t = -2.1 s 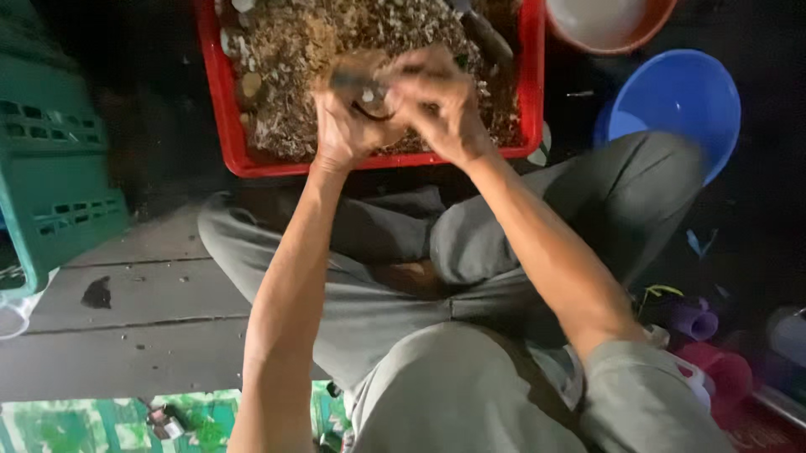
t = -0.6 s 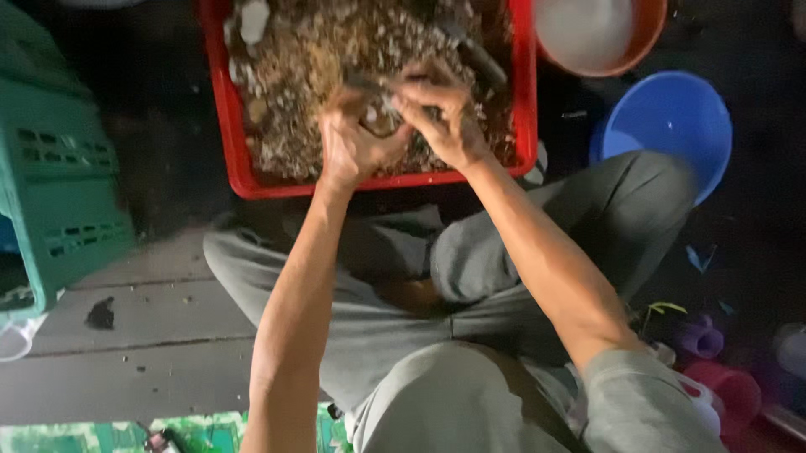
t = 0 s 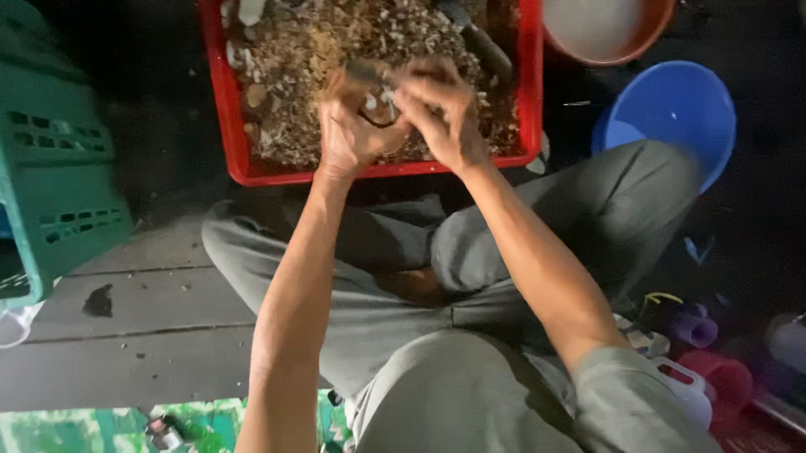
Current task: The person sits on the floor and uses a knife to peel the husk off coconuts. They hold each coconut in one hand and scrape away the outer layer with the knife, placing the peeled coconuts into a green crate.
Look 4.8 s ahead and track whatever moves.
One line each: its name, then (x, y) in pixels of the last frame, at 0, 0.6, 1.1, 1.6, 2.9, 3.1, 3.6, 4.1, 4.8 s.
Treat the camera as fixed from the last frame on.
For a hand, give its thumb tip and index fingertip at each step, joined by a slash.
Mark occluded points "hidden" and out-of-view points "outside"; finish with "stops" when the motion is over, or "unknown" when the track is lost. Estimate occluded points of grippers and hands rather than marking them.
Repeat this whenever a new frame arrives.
dark-bladed knife: (374, 74) (365, 95) (411, 60) (415, 84) (350, 95) (349, 92) (400, 50) (362, 76) (360, 67)
round brown and white coconut: (374, 101) (368, 114) (375, 97) (378, 106) (367, 114) (365, 115) (379, 111) (375, 113) (382, 113)
left hand: (408, 116)/(387, 99) (404, 124)/(385, 88) (407, 122)/(379, 76) (410, 128)/(365, 102) (383, 119)/(379, 103) (379, 114)/(371, 85) (390, 118)/(377, 85) (398, 129)/(384, 94) (393, 119)/(377, 80)
right hand: (404, 103)/(396, 86) (404, 108)/(400, 116) (426, 94)/(419, 82) (416, 108)/(415, 99) (384, 102)/(388, 101) (380, 91)/(382, 91) (416, 80)/(410, 73) (389, 94)/(387, 86) (383, 91)/(379, 87)

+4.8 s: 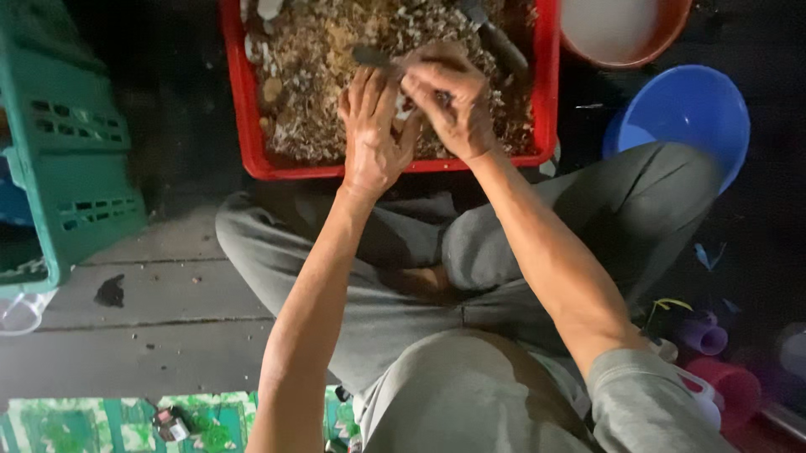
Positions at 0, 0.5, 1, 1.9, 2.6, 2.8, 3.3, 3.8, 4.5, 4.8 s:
dark-bladed knife: (380, 60) (366, 86) (420, 41) (412, 57) (366, 96) (367, 97) (369, 81) (387, 85) (400, 59) (374, 75)
round brown and white coconut: (399, 108) (395, 113) (399, 108) (393, 110) (383, 109) (384, 110) (384, 107) (389, 120) stops
left hand: (410, 115)/(396, 75) (407, 114)/(392, 73) (409, 109)/(391, 72) (405, 111)/(385, 77) (416, 123)/(396, 78) (409, 120)/(396, 90) (420, 131)/(398, 85) (415, 126)/(398, 93) (404, 128)/(391, 79) (404, 119)/(394, 77)
right hand: (403, 86)/(398, 82) (395, 89)/(392, 79) (427, 69)/(421, 64) (434, 78)/(427, 83) (400, 105)/(400, 104) (400, 97)/(401, 97) (393, 106)/(389, 98) (407, 99)/(398, 88) (427, 90)/(419, 82) (401, 101)/(397, 92)

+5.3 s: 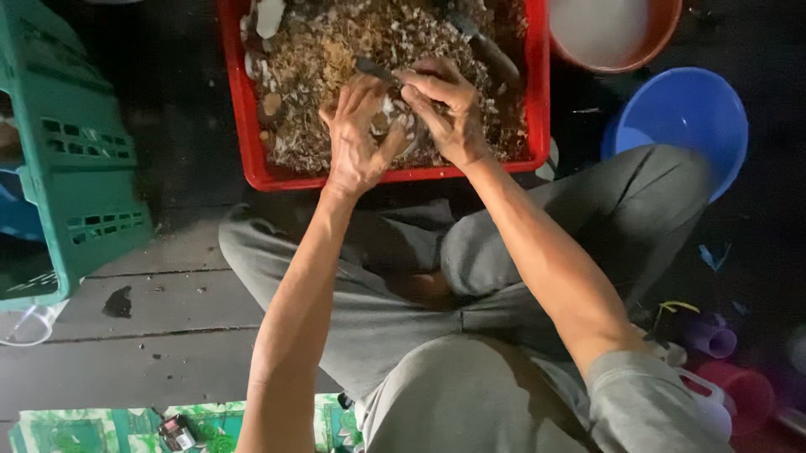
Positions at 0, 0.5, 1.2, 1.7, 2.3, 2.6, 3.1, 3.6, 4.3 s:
dark-bladed knife: (383, 72) (407, 52) (467, 64) (466, 72) (460, 72) (456, 73) (438, 72) (409, 64) (430, 77)
brown-skinned coconut meat piece: (270, 16) (270, 16) (270, 16) (270, 16) (274, 14) (284, 17) (342, 53) (389, 109) (386, 108)
left hand: (400, 117)/(388, 80) (389, 121)/(381, 77) (423, 97)/(422, 82) outside (270, 45)/(267, 39) (266, 34)/(269, 27) (332, 88)/(334, 62) (375, 130)/(369, 101) (392, 117)/(385, 93)
right hand: (415, 99)/(399, 75) (430, 82)/(422, 74) (477, 89)/(468, 84) (477, 100)/(471, 90) (472, 101)/(467, 93) (469, 101)/(464, 93) (454, 101)/(450, 89) (424, 90)/(418, 81) (415, 114)/(416, 107)

